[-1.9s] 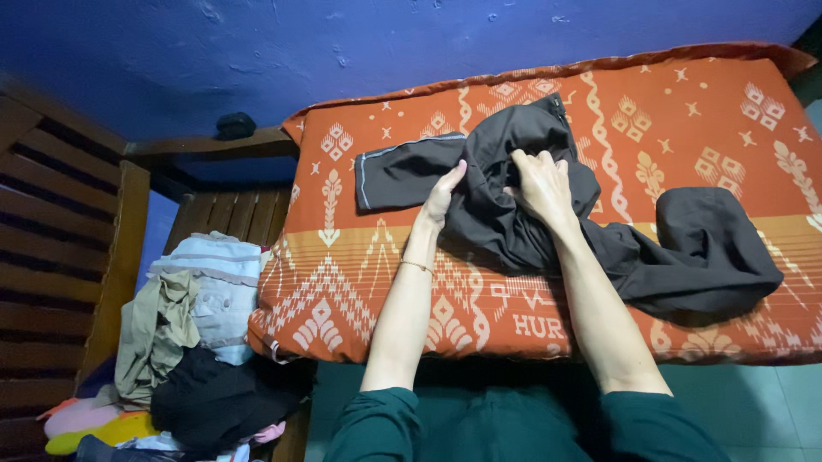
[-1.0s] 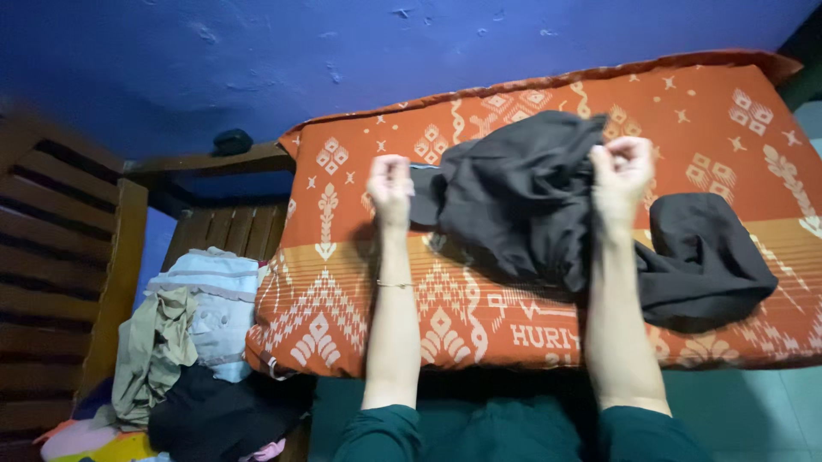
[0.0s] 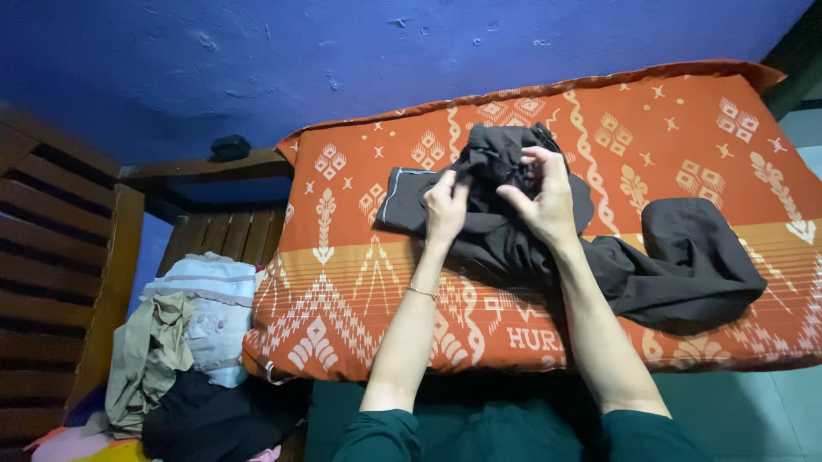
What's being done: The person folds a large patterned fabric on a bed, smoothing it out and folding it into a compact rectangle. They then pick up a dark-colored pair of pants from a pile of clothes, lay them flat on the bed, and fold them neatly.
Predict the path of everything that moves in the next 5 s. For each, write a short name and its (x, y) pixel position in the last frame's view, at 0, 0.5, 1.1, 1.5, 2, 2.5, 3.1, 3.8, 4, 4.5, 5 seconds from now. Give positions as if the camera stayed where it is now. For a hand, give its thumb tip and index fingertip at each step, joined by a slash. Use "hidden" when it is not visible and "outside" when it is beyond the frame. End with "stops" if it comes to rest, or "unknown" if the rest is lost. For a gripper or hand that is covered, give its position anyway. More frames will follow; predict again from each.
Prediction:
dark grey pants: (520, 234) (509, 221) (510, 228) (514, 221) (512, 233) (522, 227) (525, 233) (519, 233) (520, 232) (517, 210) (475, 200)
left hand: (468, 177)/(460, 180) (410, 176)/(405, 169) (457, 191)/(440, 153) (420, 172)/(418, 172) (459, 189)/(448, 190) (431, 187)/(426, 193) (449, 179)/(442, 180) (440, 188)/(422, 181) (456, 189)/(448, 186) (396, 174)/(396, 169) (357, 152)/(335, 136)
right hand: (500, 192)/(525, 151) (532, 186)/(533, 169) (506, 192)/(510, 183) (554, 175)/(558, 151) (507, 169)/(505, 156) (552, 152)/(539, 142) (545, 162)/(537, 154) (533, 183)/(530, 176) (530, 178)/(530, 183) (586, 148)/(584, 145) (560, 140)/(560, 137)

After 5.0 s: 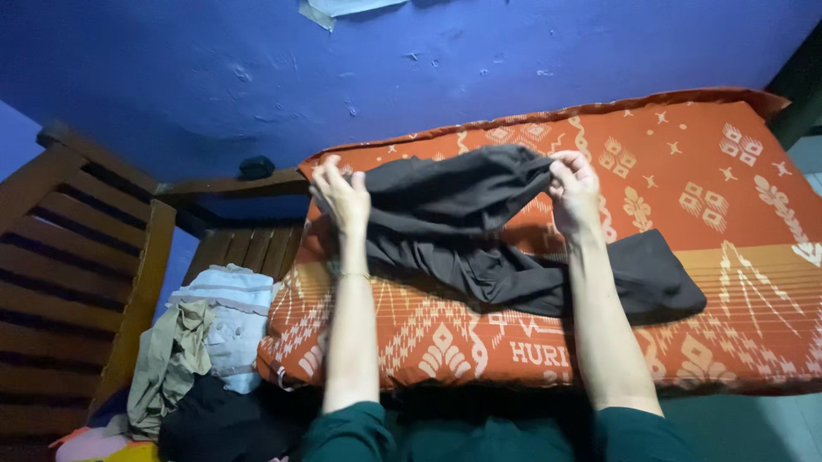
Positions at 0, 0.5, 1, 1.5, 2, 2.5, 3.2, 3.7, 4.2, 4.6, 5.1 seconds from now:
dark grey pants: (475, 218) (423, 229) (475, 224) (473, 237) (461, 229) (465, 228) (479, 238) (482, 244) (472, 240) (469, 237) (472, 233)
left hand: (360, 173)/(339, 158) (483, 192)/(453, 177) (465, 196)/(455, 179) (468, 196)/(460, 182) (423, 192)/(410, 167) (430, 191)/(417, 175) (466, 207)/(461, 187) (470, 202)/(468, 199) (467, 208)/(453, 190) (461, 204)/(442, 186) (466, 214)/(445, 183)
right hand: (557, 160)/(557, 157) (505, 200)/(507, 192) (531, 179)/(528, 170) (510, 213)/(516, 210) (524, 192)/(524, 188) (586, 170)/(587, 155) (539, 201)/(532, 197) (523, 213)/(509, 209) (553, 210)/(556, 211) (558, 196)/(562, 191) (628, 178)/(637, 175)

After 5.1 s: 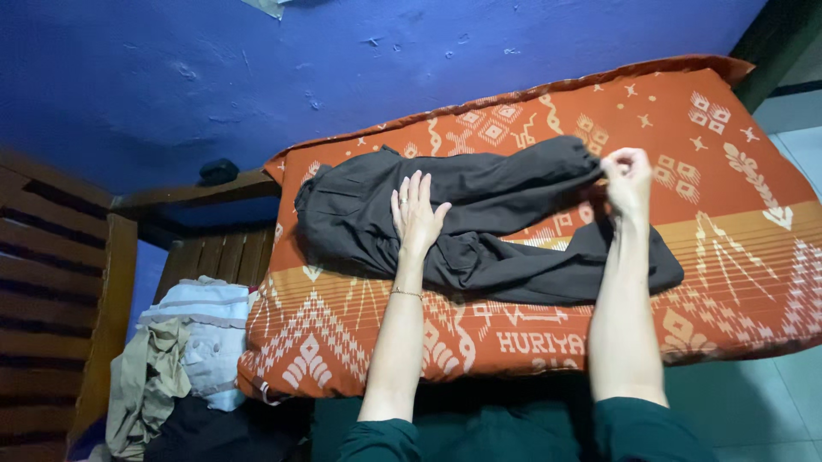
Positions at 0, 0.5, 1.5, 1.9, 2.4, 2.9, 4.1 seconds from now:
dark grey pants: (456, 223) (426, 230) (419, 228) (421, 230) (414, 233) (415, 230) (463, 233)
left hand: (448, 205)/(426, 175) (496, 211)/(485, 203) (455, 194)/(470, 194) (484, 204)/(475, 193) (463, 194)/(456, 199) (471, 201)/(470, 199) (454, 190)/(439, 179)
right hand: (605, 160)/(613, 156) (533, 203)/(537, 194) (512, 211)/(512, 203) (502, 211)/(509, 204) (508, 213)/(514, 207) (499, 214)/(493, 202) (532, 193)/(545, 185)

